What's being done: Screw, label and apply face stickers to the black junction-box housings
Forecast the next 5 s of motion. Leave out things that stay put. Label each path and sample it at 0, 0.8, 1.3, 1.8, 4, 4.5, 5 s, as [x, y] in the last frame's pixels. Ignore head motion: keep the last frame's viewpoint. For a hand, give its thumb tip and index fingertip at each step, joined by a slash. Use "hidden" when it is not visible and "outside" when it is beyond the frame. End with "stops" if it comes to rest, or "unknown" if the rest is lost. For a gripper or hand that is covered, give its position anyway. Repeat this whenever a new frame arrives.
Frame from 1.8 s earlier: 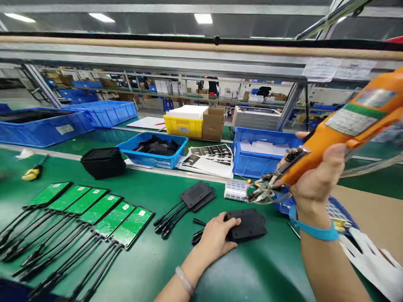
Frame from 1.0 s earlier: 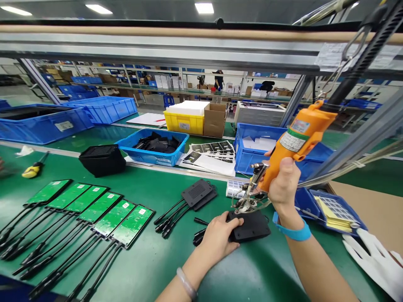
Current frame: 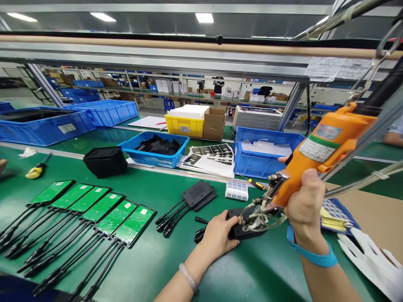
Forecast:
orange electric screwdriver: [313, 155] [293, 146] [282, 141] [260, 146] hidden [324, 170] [368, 147]
black junction-box housing with cables: [243, 222] [246, 222] [250, 220] [246, 220] [199, 190] stops
left hand: [236, 244]/[241, 221] [237, 244]/[243, 220] [246, 239]/[246, 216] [246, 240]/[245, 217] [229, 222]/[229, 205] [241, 242]/[242, 221] [242, 244]/[242, 221]

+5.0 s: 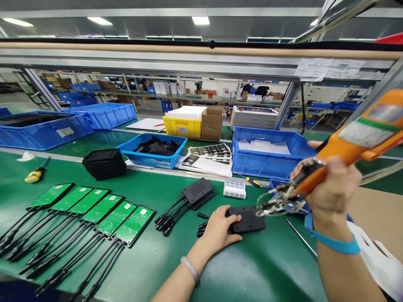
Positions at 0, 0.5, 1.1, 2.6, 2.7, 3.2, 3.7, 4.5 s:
orange electric screwdriver: [349, 143] [300, 148] [295, 157] [320, 139] [337, 131] [299, 163] [298, 164] hidden
right hand: [325, 158]/[306, 153] [296, 157]/[278, 154] [290, 164]/[273, 164] [277, 154]/[281, 149] [288, 149]/[293, 141] [268, 174]/[271, 171] [266, 174]/[271, 171] unknown

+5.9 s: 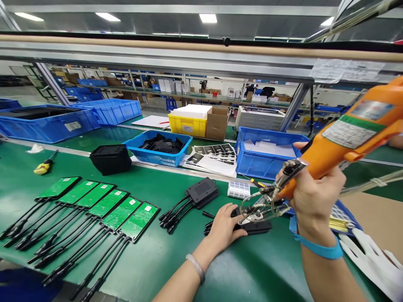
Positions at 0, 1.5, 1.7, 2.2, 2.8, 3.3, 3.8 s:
orange electric screwdriver: [340, 141] hidden [324, 170] [319, 181] [340, 149] [300, 164] [344, 145]
black junction-box housing with cables: [251, 222] [203, 186] stops
left hand: [248, 236]/[247, 217] [221, 209]/[222, 195] [247, 244]/[246, 218] [243, 240]/[246, 219] [241, 240]/[245, 220] [241, 240]/[245, 220] [245, 238]/[247, 219]

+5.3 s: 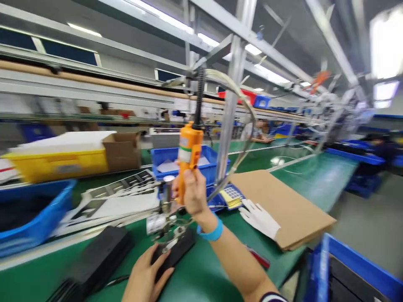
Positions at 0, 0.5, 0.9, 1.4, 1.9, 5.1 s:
orange electric screwdriver: [188, 159] [177, 186] [171, 200] [173, 173] [154, 188] [193, 166]
black junction-box housing with cables: [175, 250] [174, 251] [173, 250] [176, 254] [177, 253] [119, 273]
left hand: [169, 265]/[169, 252] [174, 276]/[171, 254] [175, 275]/[171, 252] [173, 277]/[175, 251] [175, 276]/[176, 250] outside/[115, 244]
right hand: [187, 168]/[176, 170] [183, 193]/[176, 192] [178, 208]/[172, 203] [182, 167]/[175, 163] [164, 190]/[153, 192] [186, 188]/[192, 168]

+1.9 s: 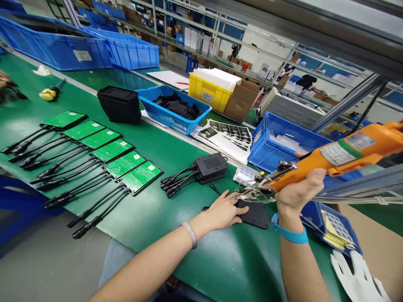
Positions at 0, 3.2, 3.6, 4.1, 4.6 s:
orange electric screwdriver: [331, 159] [386, 167] [394, 145] stops
black junction-box housing with cables: [212, 168] hidden [219, 207] [221, 212] [223, 216]
black junction-box housing with cables: [211, 164] hidden [217, 213] [220, 219] [223, 224]
black junction-box housing with cables: [252, 214] [218, 185] [215, 221] [219, 228] [222, 234]
black junction-box housing with cables: [212, 172] hidden [221, 201] [221, 205] [223, 208]
black junction-box housing with cables: [213, 176] [213, 176] [213, 176] [216, 175] [224, 201]
left hand: [241, 224]/[249, 209] [209, 207]/[220, 166] [201, 229]/[220, 190] [206, 188]/[212, 166] [212, 216]/[215, 189]
right hand: [323, 168]/[294, 158] [329, 181]/[346, 163] [259, 219]/[270, 182] [224, 240]/[233, 205] [222, 238]/[242, 204]

